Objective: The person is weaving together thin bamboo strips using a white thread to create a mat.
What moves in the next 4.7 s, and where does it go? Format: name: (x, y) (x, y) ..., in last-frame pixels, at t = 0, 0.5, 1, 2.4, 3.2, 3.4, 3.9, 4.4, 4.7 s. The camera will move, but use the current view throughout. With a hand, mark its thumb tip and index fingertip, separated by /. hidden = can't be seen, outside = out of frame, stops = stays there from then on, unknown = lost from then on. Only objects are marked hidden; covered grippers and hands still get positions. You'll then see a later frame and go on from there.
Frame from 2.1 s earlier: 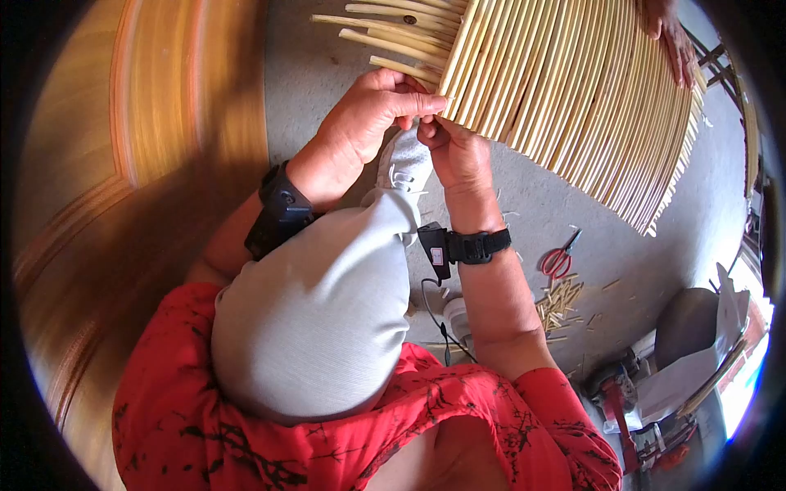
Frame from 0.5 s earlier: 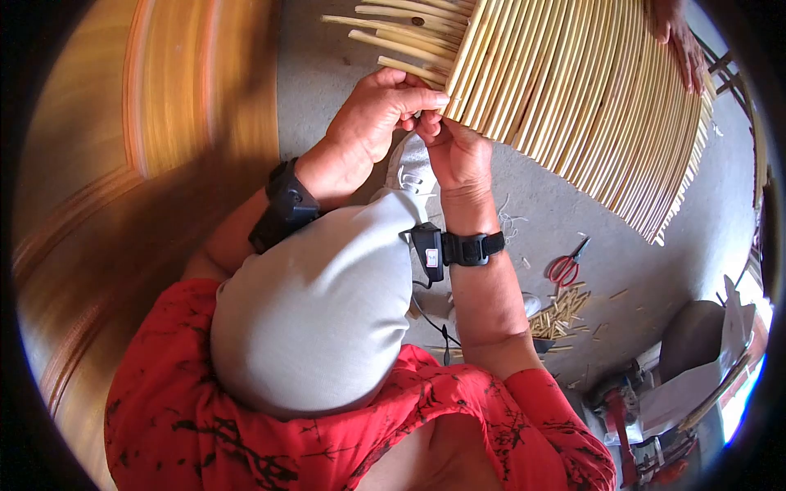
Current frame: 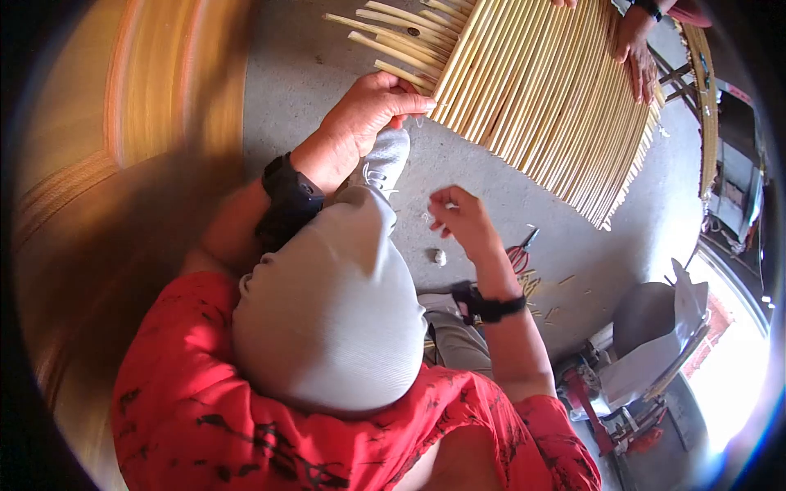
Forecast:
white thread with needle: (421, 120) (434, 94) (449, 72) (663, 127) (653, 146) (657, 146) (539, 89) (511, 69) (510, 66)
left hand: (428, 101)/(424, 101) (436, 107)/(434, 98) (433, 107)/(432, 102) (423, 104)/(431, 111) (445, 104)/(436, 106) (442, 102)/(432, 107) (438, 111)/(432, 110) stops
right hand: (441, 197)/(437, 191) (437, 98)/(440, 86) (472, 55)/(478, 56) unknown

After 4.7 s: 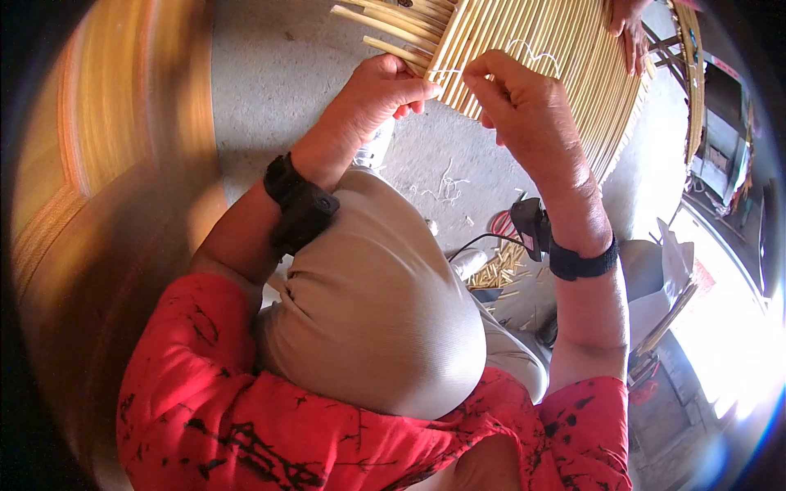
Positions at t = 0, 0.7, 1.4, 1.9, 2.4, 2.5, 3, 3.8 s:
white thread with needle: (521, 43) (515, 43) (451, 70) (504, 66) (548, 155) (557, 147) (584, 130) (554, 179)
left hand: (437, 88)/(432, 90) (439, 88)/(431, 91) (433, 70)/(427, 80) (430, 92)/(415, 91) (456, 94)/(435, 89) (454, 94)/(436, 86) (443, 81)/(435, 79) (440, 82)/(431, 74)
right hand: (473, 78)/(471, 77) (482, 94)/(484, 94) (473, 63)/(475, 65) (720, 223)/(718, 211) (725, 262)/(721, 252) (737, 274)/(734, 265) (761, 279)/(763, 263) (650, 266)/(645, 270)

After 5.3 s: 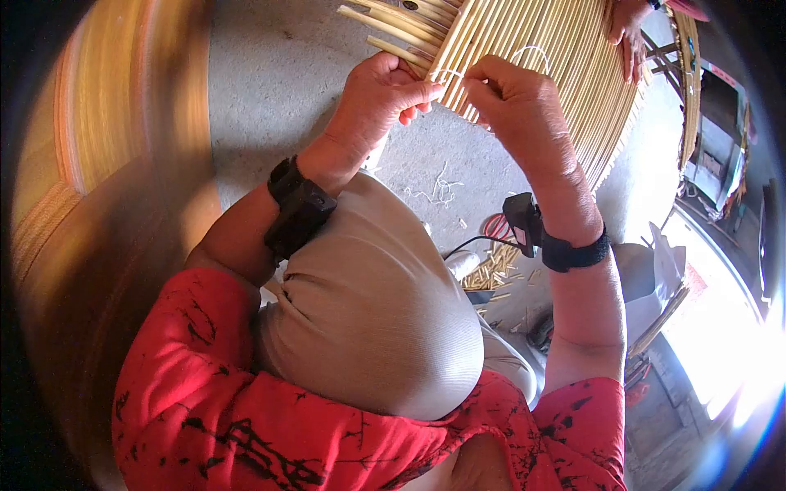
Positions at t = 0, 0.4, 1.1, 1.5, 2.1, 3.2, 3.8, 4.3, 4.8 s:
right hand: (470, 82)/(471, 84) (472, 88)/(472, 91) (467, 83)/(473, 84) (469, 80)/(475, 80) (472, 86)/(475, 86) (469, 82)/(472, 80) (454, 76)/(461, 80) (461, 86)/(463, 86) (452, 89)/(452, 78)

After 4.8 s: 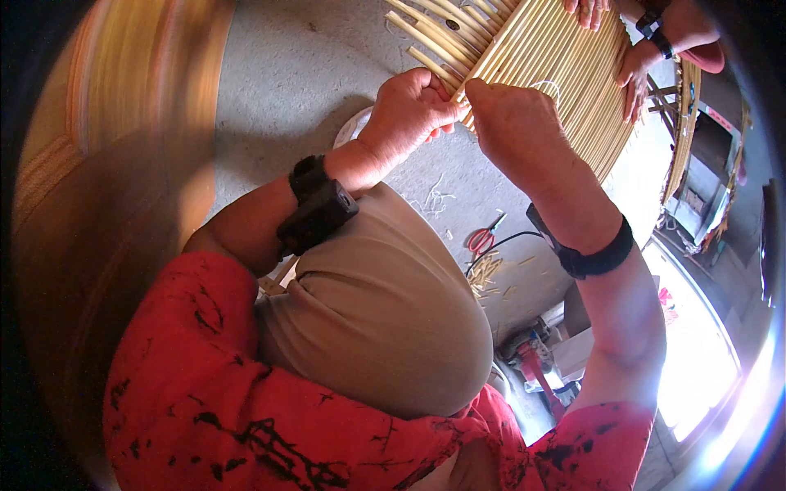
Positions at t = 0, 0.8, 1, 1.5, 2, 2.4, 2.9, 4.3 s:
white thread with needle: (545, 83) (547, 85) (547, 84) (547, 84) (547, 84) (546, 84) (513, 106) (547, 104)
left hand: (463, 107)/(451, 106) (463, 108)/(452, 108) (466, 110)/(448, 109) (462, 109)/(447, 107) (461, 107)/(447, 107) (463, 109)/(451, 104) (442, 119)/(435, 100) (381, 112)/(379, 112)
right hand: (478, 111)/(478, 101) (466, 105)/(471, 96) (474, 110)/(477, 98) (457, 108)/(456, 92) (454, 108)/(454, 91) (453, 100)/(457, 89) (533, 136)/(545, 107) (490, 70)/(498, 41)

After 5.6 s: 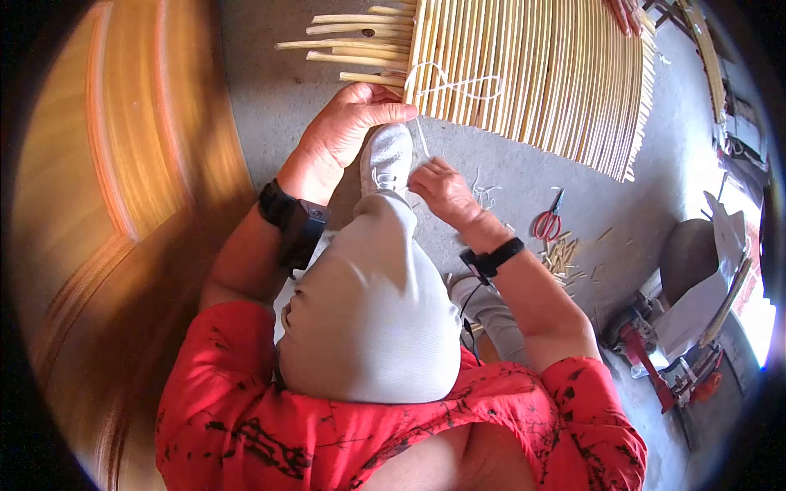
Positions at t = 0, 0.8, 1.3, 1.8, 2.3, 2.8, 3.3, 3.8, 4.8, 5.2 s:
white thread with needle: (445, 86) (421, 188) (360, 116) (371, 96) (357, 108) (335, 126) (380, 136) (614, 231) (580, 81) (633, 234)
left hand: (412, 110)/(420, 95) (398, 114)/(405, 104) (362, 86)/(378, 83) (364, 64)/(374, 63) (361, 82)/(372, 89) (334, 121)/(333, 144) (379, 159)/(380, 172) (430, 165)/(432, 177) (410, 108)/(414, 121) (410, 107)/(416, 119)
right hand: (413, 190)/(417, 187) (474, 249)/(475, 247) (398, 33)/(404, 30) (396, 34)/(403, 29) (422, 32)/(421, 31) (548, 229)/(547, 236) (639, 249)/(635, 252) unknown

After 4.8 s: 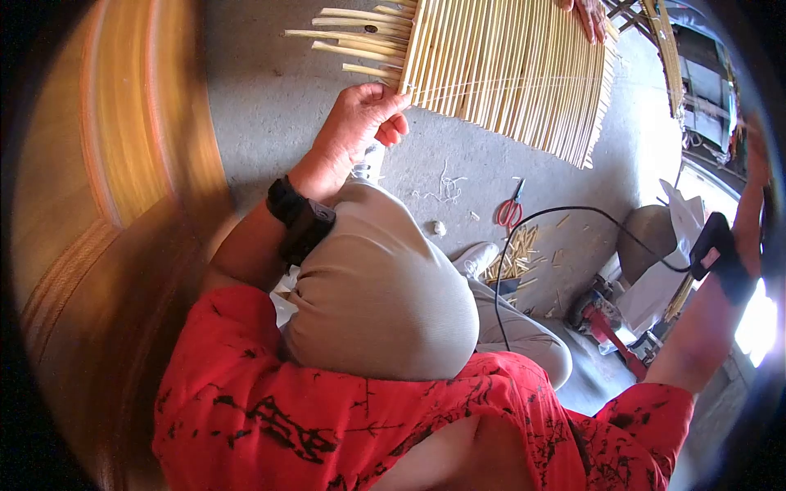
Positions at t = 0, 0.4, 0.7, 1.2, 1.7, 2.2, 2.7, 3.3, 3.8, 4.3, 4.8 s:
white thread with needle: (553, 81) (599, 208) (508, 114) (501, 28) (470, 26) (464, 31) (468, 27) (466, 20) stops
left hand: (407, 97)/(407, 109) (407, 96)/(409, 107) (408, 96)/(408, 106) (407, 95)/(407, 107) (412, 79)/(411, 81) (410, 80)/(407, 83) (408, 87)/(404, 79) (409, 88)/(403, 74) stops

